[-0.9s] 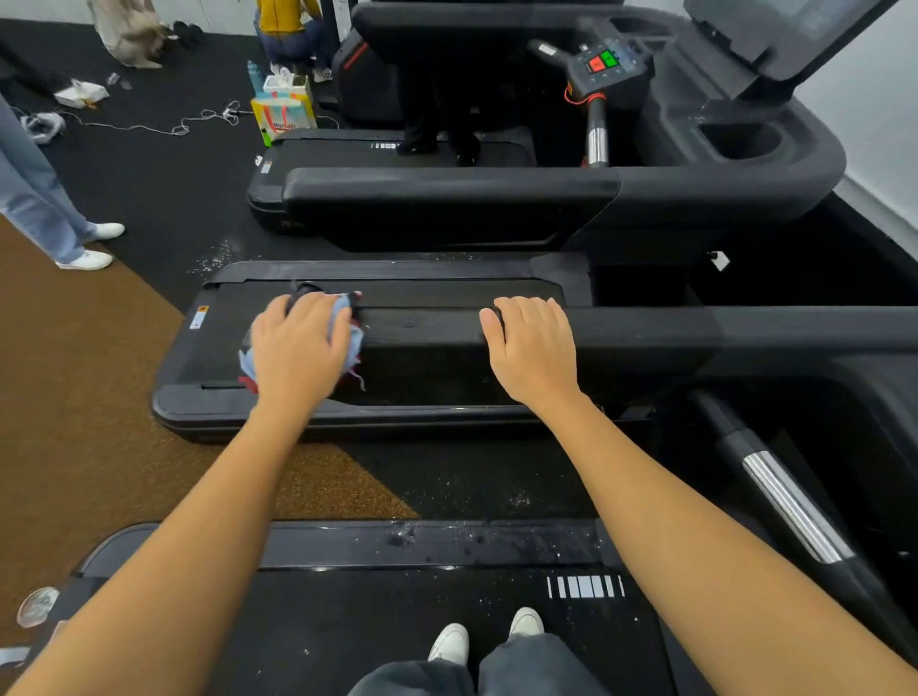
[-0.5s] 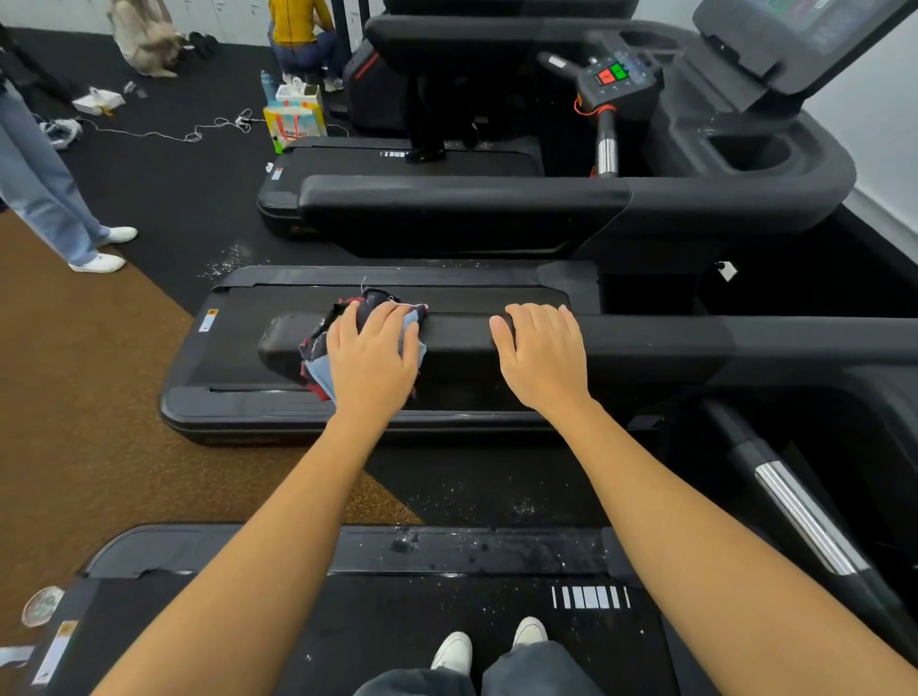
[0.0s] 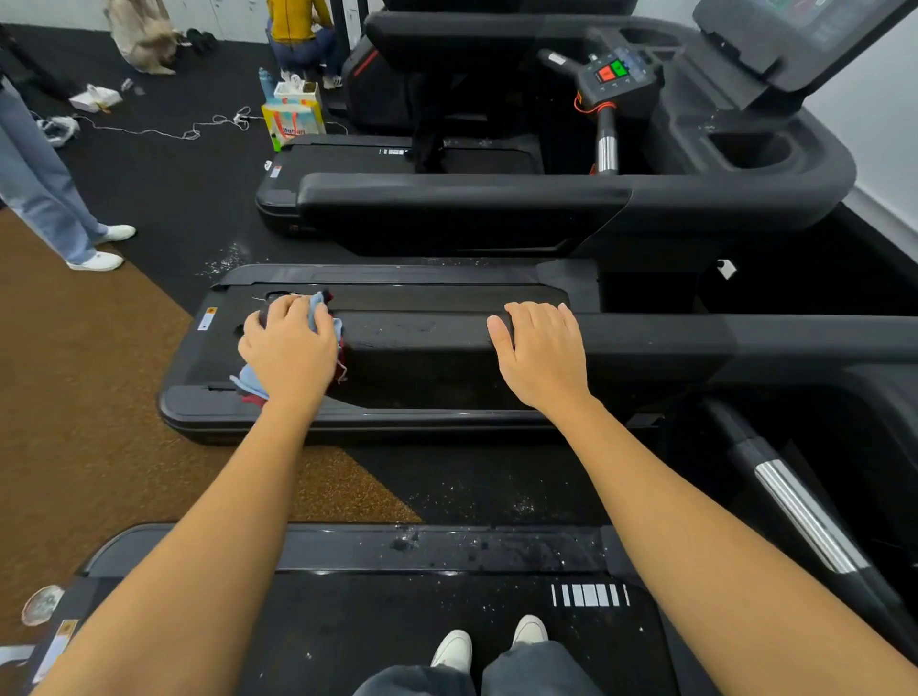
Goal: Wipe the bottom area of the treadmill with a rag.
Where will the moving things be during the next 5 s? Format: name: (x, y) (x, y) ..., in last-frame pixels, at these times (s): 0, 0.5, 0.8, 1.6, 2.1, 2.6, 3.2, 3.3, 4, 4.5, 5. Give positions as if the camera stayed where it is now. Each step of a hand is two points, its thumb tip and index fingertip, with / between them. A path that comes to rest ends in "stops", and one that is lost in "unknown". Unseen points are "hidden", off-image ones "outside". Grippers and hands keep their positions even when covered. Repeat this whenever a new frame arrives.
multicolored patchwork rag: (290, 346) (322, 343) (299, 345) (325, 361) (293, 342) (418, 344) (610, 381) (637, 407) (862, 574) (840, 549) (819, 546)
left hand: (313, 306)/(306, 308) (357, 308)/(353, 302) (302, 309)/(288, 299) (278, 350)/(266, 368) (327, 297)/(327, 320) (484, 326)/(473, 315) (595, 315)/(634, 340) (626, 341)/(667, 374) (836, 506)/(822, 495) (839, 472)/(832, 454) (810, 566)/(867, 518)
right hand: (494, 319)/(507, 312) (496, 322)/(510, 313) (492, 323)/(508, 312) (493, 327)/(511, 312) (497, 319)/(507, 310) (526, 302)/(513, 319) (631, 364)/(639, 339) (651, 390)/(644, 376) outside (832, 564)/(897, 537) (848, 559)/(902, 526)

